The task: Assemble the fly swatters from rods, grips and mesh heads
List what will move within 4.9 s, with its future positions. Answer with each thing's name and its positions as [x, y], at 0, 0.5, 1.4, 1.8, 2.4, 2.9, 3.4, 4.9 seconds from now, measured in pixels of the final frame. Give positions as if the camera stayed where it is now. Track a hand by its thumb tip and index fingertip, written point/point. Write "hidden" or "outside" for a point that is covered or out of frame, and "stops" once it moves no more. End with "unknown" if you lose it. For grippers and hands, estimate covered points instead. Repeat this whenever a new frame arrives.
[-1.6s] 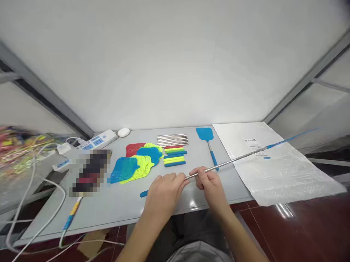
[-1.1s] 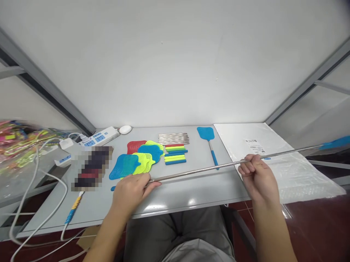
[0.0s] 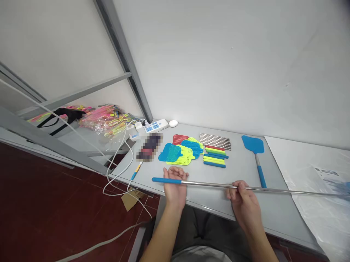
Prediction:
assembled blue telescopic fly swatter: [252, 189] [258, 182] [277, 190] [280, 196] [272, 185] [268, 184] [248, 181] [223, 171]
left hand: [167, 166]/[177, 171] [162, 173]/[177, 167] [187, 172]/[196, 175] [191, 168]/[199, 171] [174, 163]/[176, 164] [163, 161]/[167, 161] [147, 159]/[151, 161] [176, 161]/[179, 165]
right hand: [241, 182]/[235, 186] [242, 177]/[237, 180] [226, 181]/[224, 181] [222, 182]/[221, 179] [272, 185]/[265, 183] [305, 189]/[295, 186] [325, 192]/[310, 189] [276, 178]/[274, 180]

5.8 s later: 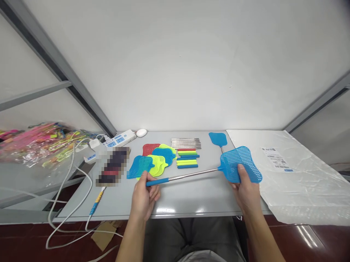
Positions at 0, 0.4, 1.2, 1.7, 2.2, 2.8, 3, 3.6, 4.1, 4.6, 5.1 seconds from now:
assembled blue telescopic fly swatter: [205, 172] [207, 174] [218, 153] [217, 149] [214, 148] [214, 148] [214, 153] stops
blue handle grip: [188, 167] [188, 167] [188, 167] [188, 167] [188, 167] [188, 167] [188, 167] [188, 167] [191, 176] [193, 174] [189, 177]
telescopic metal rod: [185, 139] [185, 139] [185, 139] [185, 139] [185, 139] [185, 139] [185, 139] [185, 139] [184, 139] [184, 131] [207, 155]
left hand: [148, 171]/[154, 183] [169, 173]/[173, 187] [219, 160]/[218, 169] [220, 158]/[217, 156] [220, 159]/[216, 149] [221, 157]/[219, 153] [213, 170]/[216, 170] [180, 176]/[185, 171] [184, 179]/[185, 176] [184, 178]/[186, 179] [181, 180]/[184, 179]
right hand: [238, 165]/[239, 165] [228, 168]/[226, 169] [232, 168]/[229, 165] [229, 169]/[227, 164] [228, 169]/[225, 165] [227, 167]/[226, 164] [229, 168]/[227, 166] [187, 138]/[187, 139] [184, 139]/[184, 136] [186, 132]/[186, 130] [214, 162]/[213, 160]

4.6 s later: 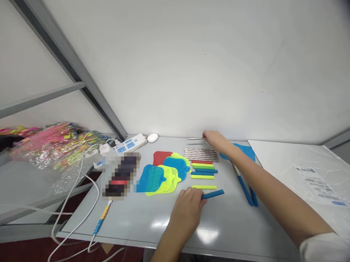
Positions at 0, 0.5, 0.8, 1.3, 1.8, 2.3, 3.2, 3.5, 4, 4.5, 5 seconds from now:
blue handle grip: [212, 194] [207, 198] [206, 209] [205, 210] [205, 211] [196, 210] [199, 214] [200, 215] [198, 217] [196, 219] [129, 229]
telescopic metal rod: [200, 138] [234, 177] [234, 216] [234, 221] [231, 222] [216, 211] [217, 213] [216, 214] [216, 219] [210, 219] [126, 213]
blue mesh swatter head: [151, 178] [151, 178] [151, 178] [151, 178] [151, 178] [151, 178] [151, 178] [151, 178] [151, 178] [151, 178] [146, 184]
left hand: [201, 198]/[203, 200] [198, 202]/[200, 200] [195, 213]/[198, 212] [196, 211]/[199, 209] [197, 213]/[200, 212] [198, 210]/[200, 210] [193, 187]/[197, 193] [202, 199]/[201, 202] [191, 192]/[201, 197] [201, 204]/[203, 208] [131, 219]/[141, 226]
right hand: [203, 140]/[203, 137] [245, 188]/[242, 183] [245, 229]/[242, 225] [243, 230]/[241, 230] [241, 229]/[240, 232] [223, 216]/[226, 219] [217, 214]/[217, 212] [217, 215]/[216, 213] [225, 220]/[223, 221] [212, 218]/[213, 218] [149, 200]/[145, 179]

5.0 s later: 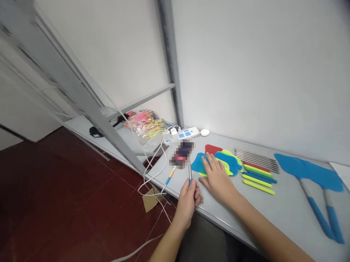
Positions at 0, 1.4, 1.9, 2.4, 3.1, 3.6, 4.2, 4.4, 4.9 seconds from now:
blue handle grip: [190, 187] [263, 208] [264, 208] [258, 206] [261, 210] [263, 212] [262, 213] [265, 213] [274, 210]
telescopic metal rod: [190, 175] [281, 205] [279, 202] [274, 202] [279, 210] [280, 213] [281, 214] [283, 213] [297, 215]
blue mesh swatter head: [200, 163] [342, 220] outside outside outside outside outside outside outside
left hand: [196, 180]/[199, 189] [281, 211]/[271, 220] [283, 210]/[278, 219] [272, 209]/[267, 209] [273, 215]/[268, 210] [274, 217]/[271, 210] [273, 218]/[271, 211] [278, 219]/[276, 215] [301, 221]/[291, 233]
right hand: [203, 175]/[203, 158] outside outside outside/[328, 227] [349, 235]/[336, 245] outside/[347, 251] [336, 217]/[334, 236] [328, 215]/[333, 240] [347, 219]/outside

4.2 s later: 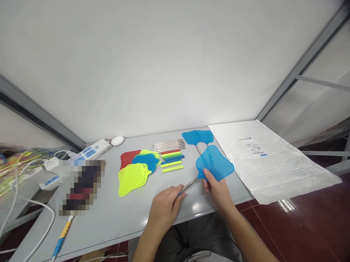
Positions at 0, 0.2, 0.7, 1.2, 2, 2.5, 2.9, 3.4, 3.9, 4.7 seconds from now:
blue handle grip: [177, 196] [176, 196] [173, 195] [174, 201] hidden hidden hidden outside hidden hidden
telescopic metal rod: [188, 186] [187, 187] [186, 187] [184, 192] [212, 226] outside outside outside [253, 245] [265, 236]
blue mesh swatter head: [214, 164] [212, 164] [215, 161] [205, 173] [244, 198] [266, 231] [317, 248] outside outside outside
left hand: [183, 195]/[184, 188] [183, 195]/[185, 190] [185, 192]/[187, 203] [183, 196]/[183, 203] [209, 236]/[206, 247] outside outside outside outside outside
right hand: [205, 170]/[208, 182] [201, 172]/[207, 185] [202, 171]/[210, 181] [191, 183]/[197, 192] [217, 216]/[217, 213] outside [245, 249]/outside outside [252, 230]/[251, 248] [260, 220]/[259, 239]

